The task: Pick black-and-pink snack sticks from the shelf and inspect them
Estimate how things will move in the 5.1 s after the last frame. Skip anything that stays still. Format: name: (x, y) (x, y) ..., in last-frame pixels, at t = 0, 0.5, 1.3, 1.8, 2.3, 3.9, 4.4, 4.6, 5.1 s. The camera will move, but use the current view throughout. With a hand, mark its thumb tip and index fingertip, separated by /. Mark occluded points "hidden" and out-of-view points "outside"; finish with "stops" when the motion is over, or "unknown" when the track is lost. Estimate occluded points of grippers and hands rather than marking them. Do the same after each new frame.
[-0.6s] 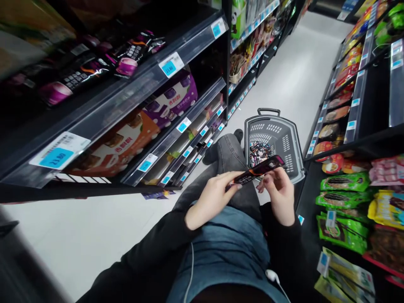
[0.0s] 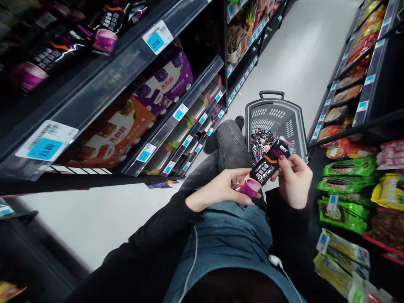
black-and-pink snack stick: (265, 168) (265, 168) (275, 164) (273, 167) (276, 171) hidden hidden hidden hidden
black-and-pink snack stick: (50, 57) (50, 57) (50, 57) (50, 57) (50, 57) (50, 57) (44, 51) (45, 46) (196, 106)
left hand: (256, 206)/(263, 181) (246, 170)/(260, 174) (258, 190)/(257, 175) (257, 185)/(260, 174) (256, 178)/(260, 175) (156, 115)/(163, 108) (54, 78)/(31, 57) (16, 53)/(22, 54) (177, 107)/(193, 110)
right hand: (279, 156)/(283, 168) (283, 155)/(285, 165) (308, 163)/(285, 156) (280, 162)/(283, 159) (305, 157)/(298, 155) unknown

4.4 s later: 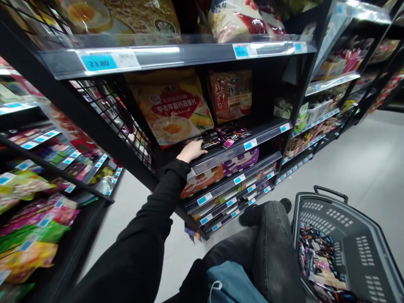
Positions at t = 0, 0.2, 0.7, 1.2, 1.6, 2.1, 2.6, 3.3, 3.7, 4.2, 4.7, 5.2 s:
black-and-pink snack stick: (208, 141) (211, 141) (270, 189) (314, 258) (317, 256) (317, 257) (323, 254) (320, 249) (316, 243) (298, 237) (285, 231) (282, 232)
left hand: (206, 151)/(205, 143) (205, 144)/(205, 143) (267, 191)/(269, 192) (310, 258)/(314, 272) (313, 267)/(311, 270) (315, 274)/(310, 272) (304, 271)/(305, 271) (287, 252)/(293, 241) (286, 241)/(285, 223) (276, 229)/(270, 209) (280, 233)/(287, 233) (278, 225)/(280, 231)

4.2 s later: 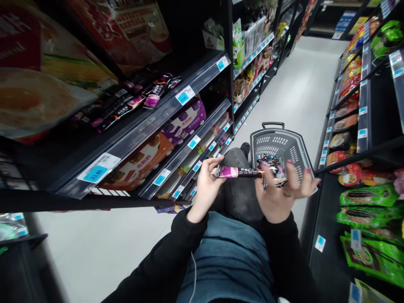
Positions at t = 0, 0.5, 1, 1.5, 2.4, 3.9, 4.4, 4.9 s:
black-and-pink snack stick: (247, 173) (235, 175) (233, 176) (234, 191) (251, 168) (250, 168) (248, 168) (263, 174)
left hand: (228, 177)/(220, 162) (230, 179)/(236, 176) (228, 173)/(231, 177) (237, 172)/(227, 182) (243, 187)/(246, 177) (248, 194)/(246, 189) (247, 193)/(245, 188) (245, 190)/(250, 181)
right hand: (256, 177)/(269, 161) (236, 182)/(239, 168) (237, 182)/(232, 170) (233, 181)/(241, 170) (249, 174)/(257, 168) unknown

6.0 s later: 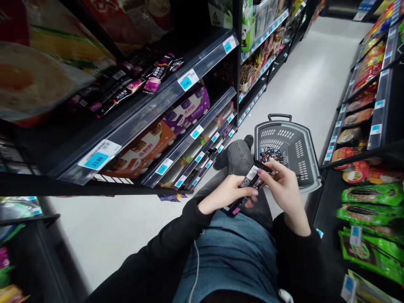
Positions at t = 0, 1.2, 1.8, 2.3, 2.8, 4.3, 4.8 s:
black-and-pink snack stick: (246, 189) (246, 181) (272, 173) (278, 180) (283, 185) hidden hidden
black-and-pink snack stick: (120, 98) (120, 98) (120, 98) (117, 86) (119, 84) (248, 186) (251, 179)
left hand: (262, 194)/(257, 195) (234, 163)/(240, 161) (212, 149)/(211, 142) (122, 98)/(108, 85) (126, 91)/(125, 86) (252, 179)/(258, 183) (255, 181)/(252, 185)
right hand: (257, 172)/(259, 171) (261, 202)/(259, 193) (279, 189)/(277, 188) unknown

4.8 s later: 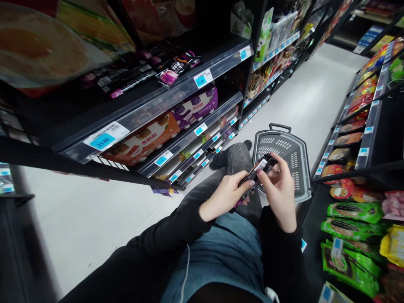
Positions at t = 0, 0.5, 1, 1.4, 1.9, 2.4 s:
black-and-pink snack stick: (252, 179) (254, 182) (264, 182) (264, 177) (258, 198) (256, 187)
left hand: (257, 181)/(253, 185) (262, 188)/(256, 186) (256, 208)/(258, 200) (247, 190)/(245, 190) (228, 188)/(238, 175) (235, 174)/(235, 158)
right hand: (259, 170)/(268, 153) (271, 165)/(272, 159) (294, 163)/(288, 168) (296, 170)/(297, 173) (308, 221)/(301, 214) (285, 201)/(290, 191)

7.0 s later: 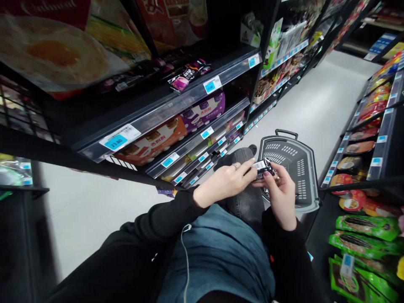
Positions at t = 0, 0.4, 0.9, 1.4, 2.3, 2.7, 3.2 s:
black-and-pink snack stick: (260, 170) (259, 173) (263, 181) (259, 185) (263, 187) (250, 186) (248, 182)
left hand: (248, 178)/(255, 168) (249, 174)/(249, 173) (247, 191)/(253, 176) (244, 193)/(250, 180) (245, 196)/(247, 186) (233, 171)/(228, 164) (256, 167)/(248, 157)
right hand: (264, 171)/(266, 165) (264, 175)/(266, 170) (281, 171)/(280, 176) (284, 172)/(283, 176) (287, 174)/(287, 177) (266, 206)/(276, 195) (250, 202)/(246, 203)

